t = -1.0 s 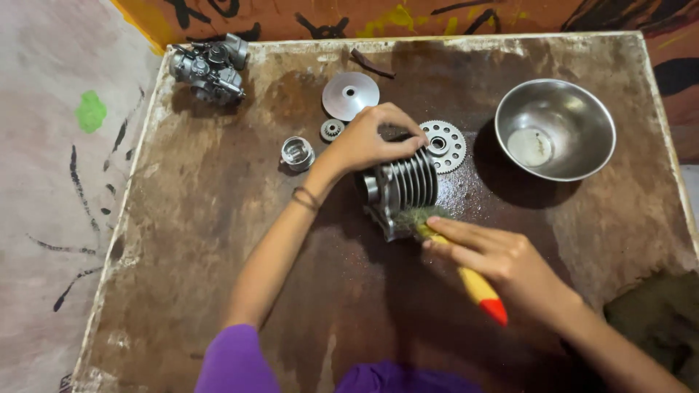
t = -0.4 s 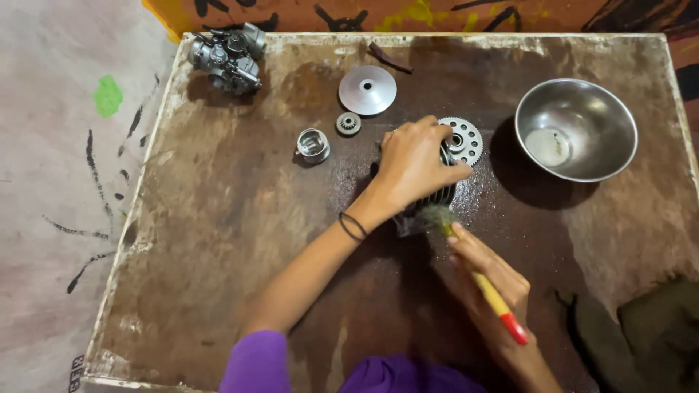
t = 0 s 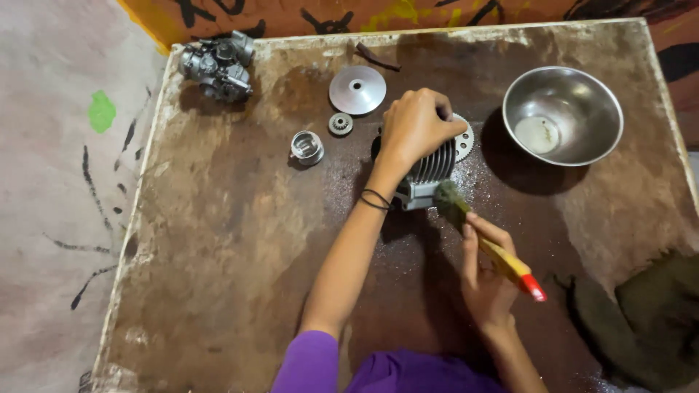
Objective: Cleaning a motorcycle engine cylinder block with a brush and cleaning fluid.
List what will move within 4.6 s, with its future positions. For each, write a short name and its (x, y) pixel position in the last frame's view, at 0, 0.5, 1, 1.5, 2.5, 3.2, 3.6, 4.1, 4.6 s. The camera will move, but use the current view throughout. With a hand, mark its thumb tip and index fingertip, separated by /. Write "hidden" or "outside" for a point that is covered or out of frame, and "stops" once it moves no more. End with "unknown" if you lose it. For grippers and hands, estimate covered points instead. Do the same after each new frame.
finned metal engine cylinder block: (421, 169) (423, 159) (424, 157) (411, 156) (362, 182) (393, 216) (410, 186) (416, 164) (409, 160)
yellow paintbrush with red tip: (487, 240) (488, 233) (499, 228) (515, 205) (459, 178) (475, 197) (491, 203) (500, 205) (506, 224)
left hand: (459, 125)/(446, 120) (459, 112)/(444, 109) (457, 108)/(440, 105) (433, 102)/(421, 100) (381, 132)/(382, 135) (429, 192)/(421, 186) (463, 142)/(446, 136) (453, 118)/(442, 113) (409, 121)/(421, 119)
right hand: (469, 231)/(476, 216) (466, 222)/(468, 212) (467, 219)/(467, 210) (503, 197)/(497, 190) (442, 175)/(436, 172) (455, 197)/(450, 190) (470, 197)/(465, 191) (485, 196)/(479, 191) (487, 211)/(487, 202)

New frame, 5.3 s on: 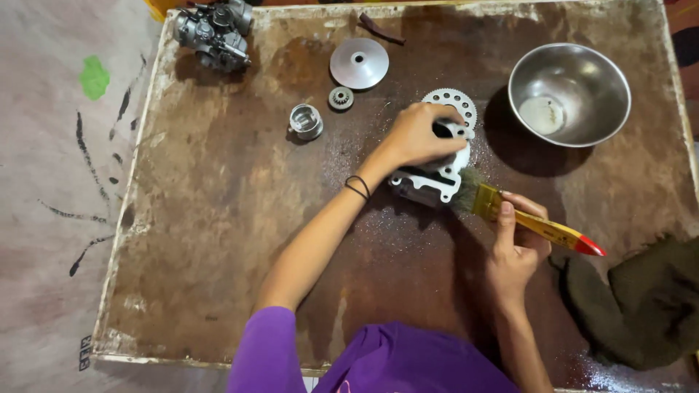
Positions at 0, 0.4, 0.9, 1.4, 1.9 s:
finned metal engine cylinder block: (435, 162) (432, 164) (429, 170) (429, 174) (427, 179)
yellow paintbrush with red tip: (526, 219) (506, 220) (529, 188) (481, 185) (574, 232)
left hand: (462, 142)/(459, 125) (422, 118)/(427, 111) (411, 208)/(390, 167) (431, 215)/(397, 192) (416, 214)/(393, 191)
right hand: (508, 205)/(508, 197) (477, 220)/(472, 204) (497, 195)/(490, 182) (464, 185)/(464, 177) (539, 235)/(532, 224)

